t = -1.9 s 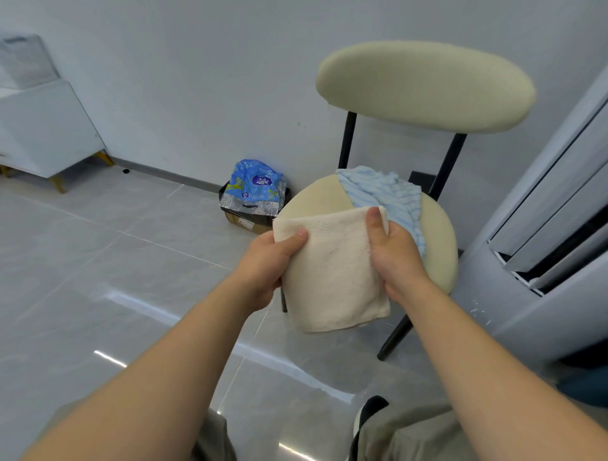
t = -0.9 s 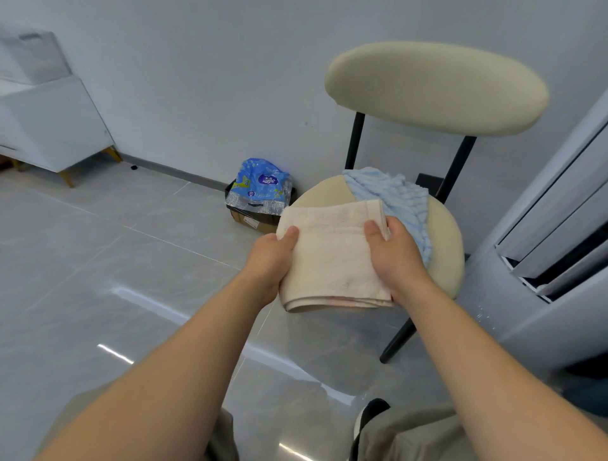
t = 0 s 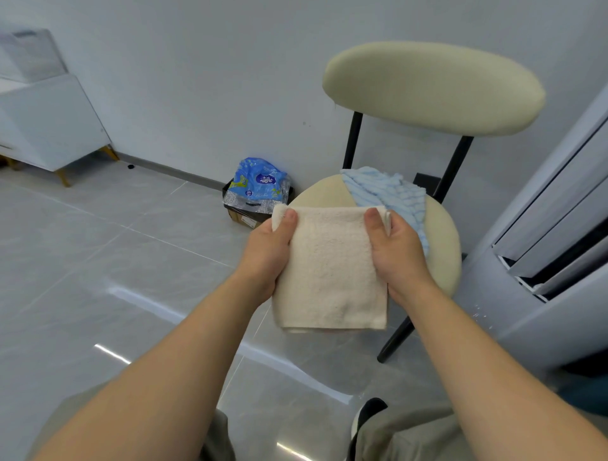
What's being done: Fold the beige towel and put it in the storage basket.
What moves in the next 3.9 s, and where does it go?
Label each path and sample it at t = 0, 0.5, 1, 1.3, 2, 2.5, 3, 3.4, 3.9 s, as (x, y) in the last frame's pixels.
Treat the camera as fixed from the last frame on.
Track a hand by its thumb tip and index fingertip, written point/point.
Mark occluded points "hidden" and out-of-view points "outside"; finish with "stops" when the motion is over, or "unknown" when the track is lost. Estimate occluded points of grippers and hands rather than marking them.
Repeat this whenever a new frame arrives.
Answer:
beige towel: (331, 268) (336, 249) (340, 249) (332, 270) (326, 253) (311, 255) (272, 257) (249, 215) outside
left hand: (294, 208)/(304, 220) (307, 225)/(313, 242) (311, 239)/(312, 245) (294, 258)/(296, 262) (289, 240)/(287, 223) (279, 243)/(283, 224) (249, 235)/(248, 220) (230, 191)/(229, 179) outside
right hand: (369, 204)/(362, 222) (379, 212)/(373, 217) (382, 209)/(375, 216) (357, 243)/(348, 250) (383, 240)/(366, 233) (344, 244)/(358, 228) (304, 239)/(301, 233) (277, 210)/(280, 208) outside

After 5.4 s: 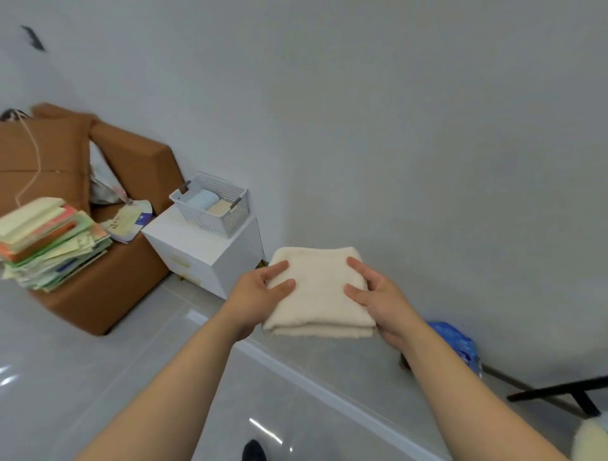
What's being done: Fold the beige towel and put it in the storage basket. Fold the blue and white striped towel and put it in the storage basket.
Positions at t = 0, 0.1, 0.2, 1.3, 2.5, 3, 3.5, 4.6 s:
beige towel: (318, 291) (280, 276) (254, 261) (201, 185) (221, 208) (224, 214) (210, 193) hidden
left hand: (295, 278)/(288, 260) (257, 260)/(255, 244) (232, 243)/(234, 230) (191, 185)/(202, 182) (204, 207)/(221, 198) (212, 214)/(224, 203) (196, 196)/(200, 196) (329, 288)/(328, 293)
right hand: (342, 289)/(346, 261) (304, 276)/(311, 251) (276, 261)/(287, 239) (209, 187)/(223, 181) (230, 218)/(240, 209) (234, 223)/(242, 213) (210, 199)/(218, 201) (341, 320)/(328, 311)

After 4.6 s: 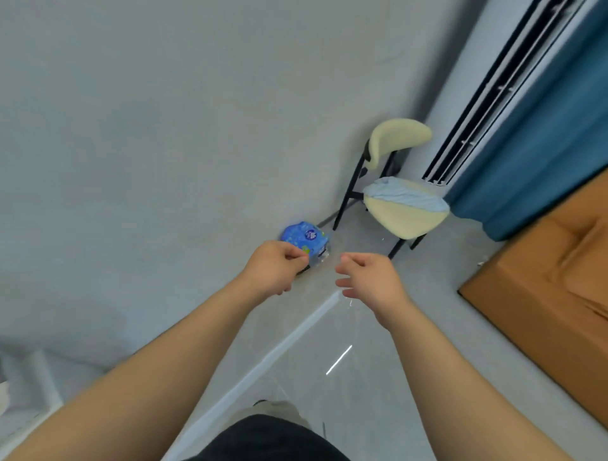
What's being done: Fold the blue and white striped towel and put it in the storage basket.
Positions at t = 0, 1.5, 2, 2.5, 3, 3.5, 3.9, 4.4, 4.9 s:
blue and white striped towel: (405, 195) (405, 195) (407, 197) (431, 197) (463, 218) (435, 238) (433, 239) (439, 233) (441, 233)
left hand: (305, 259)/(308, 263) (454, 161)/(454, 161) (433, 199)/(433, 197) (464, 210)/(460, 208) (491, 199)/(483, 198) (450, 231)/(453, 232) (447, 233)/(448, 233) (458, 221)/(459, 221) (454, 220)/(454, 220)
right hand: (345, 259)/(338, 265) (460, 171)/(454, 172) (428, 196)/(428, 196) (450, 179)/(444, 182) (488, 185)/(488, 188) (455, 226)/(453, 218) (453, 223)/(453, 225) (456, 210)/(452, 215) (458, 214)/(453, 219)

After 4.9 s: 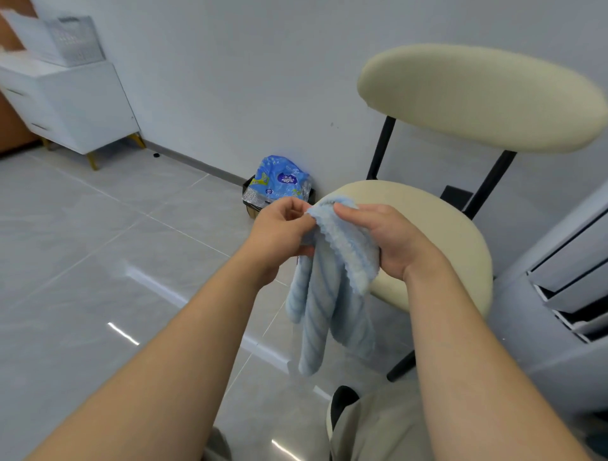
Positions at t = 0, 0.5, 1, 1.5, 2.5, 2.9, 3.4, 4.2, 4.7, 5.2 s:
blue and white striped towel: (333, 280) (290, 269) (289, 289) (322, 252) (315, 257) (311, 279) (309, 276) (295, 281) (292, 281) (266, 296)
left hand: (317, 216)/(315, 215) (300, 201)/(274, 221) (298, 226)/(286, 219) (285, 231)/(279, 224) (279, 233)/(283, 236) (266, 254)/(252, 256) (244, 243)/(232, 258) (221, 236)/(224, 238) (209, 235)/(206, 222) (249, 223)/(242, 231)
right hand: (333, 210)/(325, 219) (317, 266)/(311, 253) (323, 224)/(320, 231) (370, 201)/(360, 207) (396, 212)/(384, 201) (399, 214)/(379, 199) (397, 218)/(398, 211) (401, 236)/(398, 233) (398, 248)/(391, 254) (296, 240)/(305, 218)

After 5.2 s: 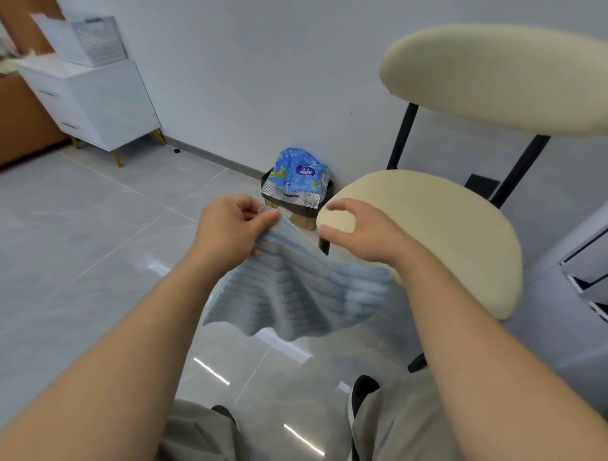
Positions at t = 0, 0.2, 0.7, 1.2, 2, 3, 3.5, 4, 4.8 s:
blue and white striped towel: (293, 283) (280, 291) (309, 298) (304, 284) (311, 282) (320, 278) (309, 282) (309, 292) (372, 300)
left hand: (276, 211)/(269, 219) (292, 223)/(284, 231) (296, 244)/(293, 254) (303, 255)/(291, 229) (293, 264)/(304, 242) (298, 275)/(299, 260) (276, 247)/(252, 261) (259, 288)/(246, 288) (238, 244)/(228, 267)
right hand: (321, 229)/(329, 207) (286, 241)/(281, 218) (296, 238)/(296, 227) (341, 199)/(339, 201) (368, 200)/(356, 197) (376, 195)/(364, 192) (369, 213)/(353, 194) (373, 215)/(368, 216) (539, 161)/(522, 171)

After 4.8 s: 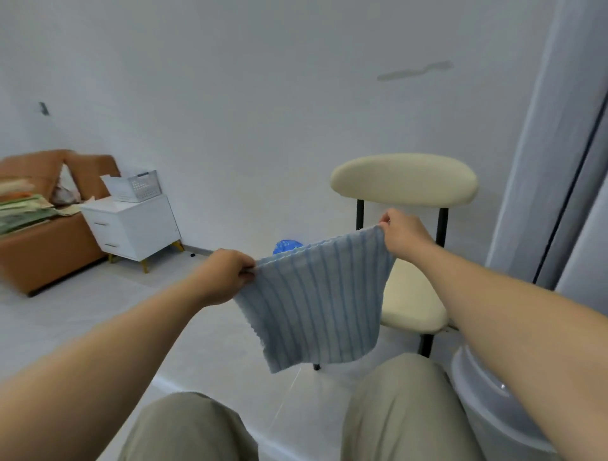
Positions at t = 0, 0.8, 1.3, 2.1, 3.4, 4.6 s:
blue and white striped towel: (318, 299) (345, 294) (349, 294) (372, 238) (368, 283) (374, 267)
left hand: (246, 275)/(242, 283) (256, 237)/(256, 225) (242, 241)/(246, 236) (299, 189)/(302, 194) (307, 298)/(308, 300) (322, 249)/(325, 253)
right hand: (387, 221)/(382, 226) (433, 205)/(430, 209) (437, 230)/(442, 230) (436, 180)/(446, 181) (433, 316)/(441, 318) (421, 245)/(422, 253)

